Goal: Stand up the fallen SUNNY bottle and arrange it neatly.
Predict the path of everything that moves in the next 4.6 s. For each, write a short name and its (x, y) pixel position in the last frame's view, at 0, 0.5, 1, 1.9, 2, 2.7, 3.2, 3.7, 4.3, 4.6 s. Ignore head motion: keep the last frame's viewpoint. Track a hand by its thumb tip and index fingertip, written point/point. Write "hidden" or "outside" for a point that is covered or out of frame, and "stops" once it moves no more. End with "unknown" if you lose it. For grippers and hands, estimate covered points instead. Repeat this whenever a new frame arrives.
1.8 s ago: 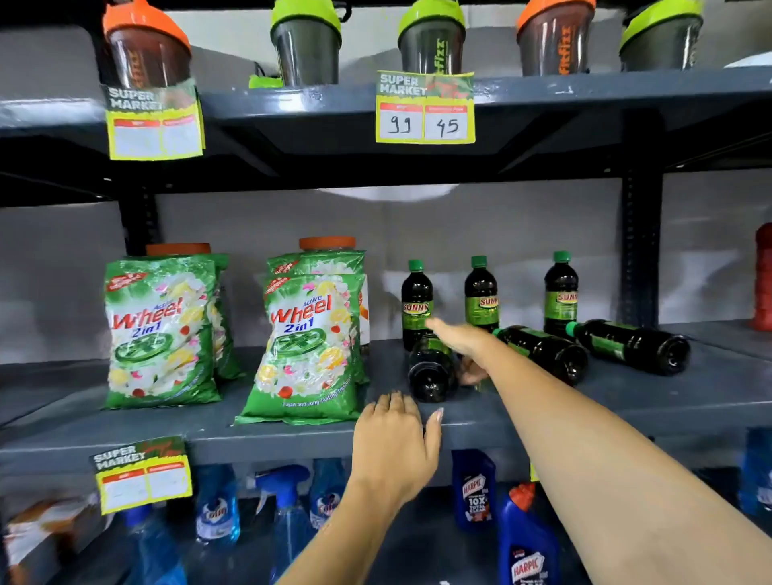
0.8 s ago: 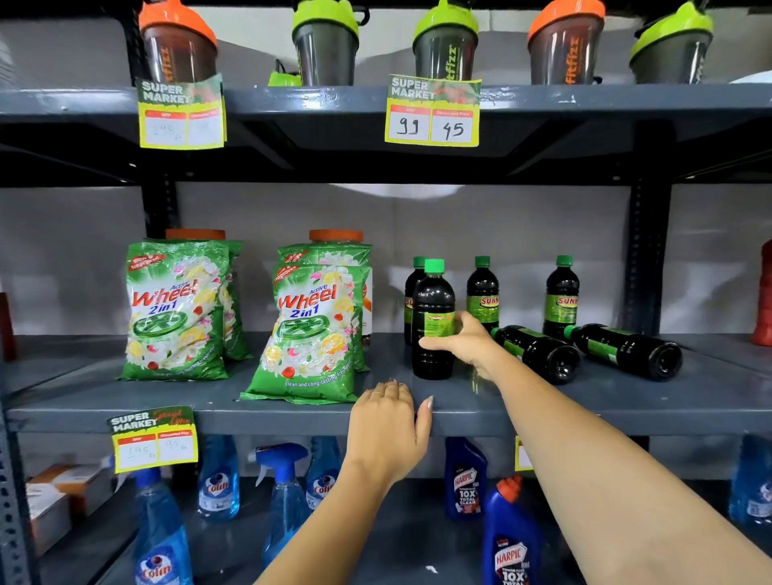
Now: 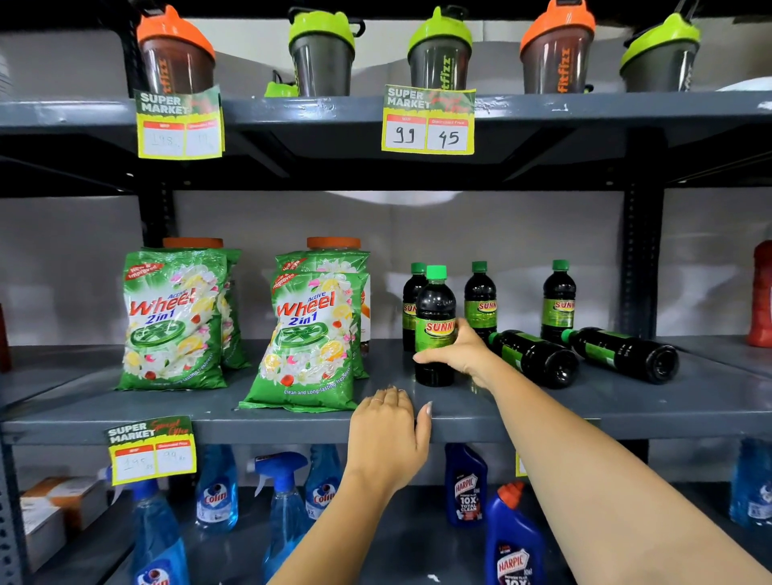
dark SUNNY bottle with green cap: (534, 357) (534, 357) (534, 357) (541, 360) (539, 360) (521, 325) (514, 327) stops
left hand: (425, 399)/(401, 417) (423, 402)/(401, 413) (425, 404)/(400, 410) (533, 412)/(517, 407) stops
right hand: (414, 361)/(439, 329) (413, 372)/(428, 342) (410, 389)/(430, 350) (519, 323)/(543, 336) (508, 333)/(538, 338) (505, 341)/(532, 332) (505, 355)/(518, 323) (501, 352)/(514, 321) (504, 358)/(516, 327) (501, 361)/(517, 327)

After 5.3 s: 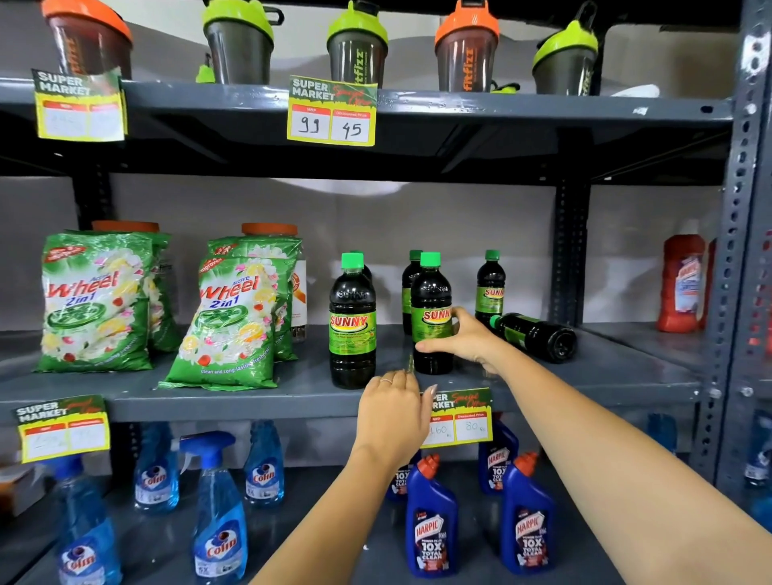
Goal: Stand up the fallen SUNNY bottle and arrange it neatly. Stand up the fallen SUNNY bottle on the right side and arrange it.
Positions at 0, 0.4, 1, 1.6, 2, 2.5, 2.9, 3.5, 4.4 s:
dark SUNNY bottle with green cap: (536, 337) (536, 337) (536, 337) (546, 338) (532, 307) (528, 308) (529, 309) (526, 310) (552, 324)
left hand: (430, 387)/(406, 398) (434, 392)/(405, 393) (435, 385)/(411, 359) (533, 384)/(502, 386) (526, 385)/(497, 395) (528, 382)/(496, 385) stops
right hand: (417, 349)/(440, 317) (417, 361)/(441, 324) (563, 267)/(570, 270) (530, 319)/(540, 333) (520, 326)/(536, 318) (516, 330)/(529, 314) (512, 340)/(521, 321) (504, 336)/(531, 322) (533, 360)/(539, 333)

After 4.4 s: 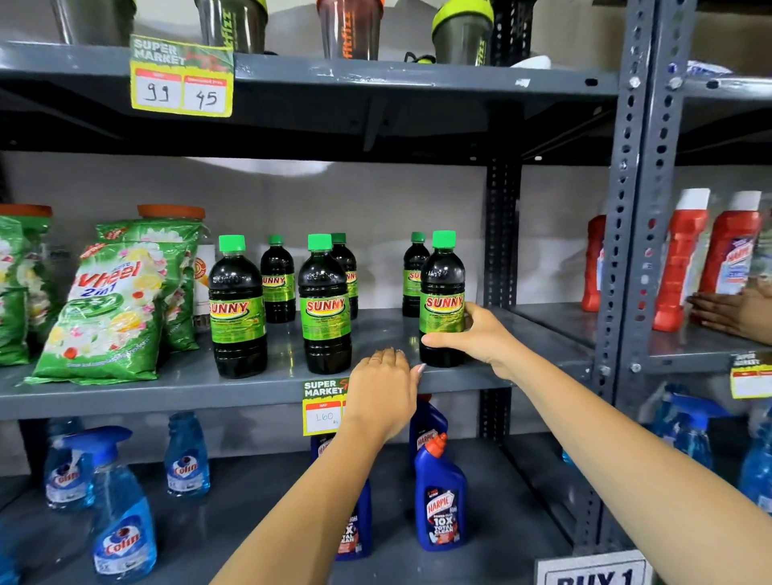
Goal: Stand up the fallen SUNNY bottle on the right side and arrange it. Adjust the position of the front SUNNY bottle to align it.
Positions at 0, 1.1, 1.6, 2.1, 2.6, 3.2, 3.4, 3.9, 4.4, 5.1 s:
left hand: (418, 364)/(396, 366) (356, 360)/(329, 340) (345, 349)/(309, 319) (247, 339)/(212, 319) (266, 361)/(229, 340) (268, 362)/(231, 333) (258, 349)/(222, 327) (358, 360)/(330, 352) stops
right hand: (421, 341)/(438, 314) (431, 355)/(453, 302) (446, 333)/(481, 289) (322, 358)/(354, 308) (326, 361)/(347, 316) (323, 363)/(360, 310) (374, 334)/(417, 295) (424, 354)/(448, 333) (419, 358)/(458, 336) (420, 355)/(449, 334)

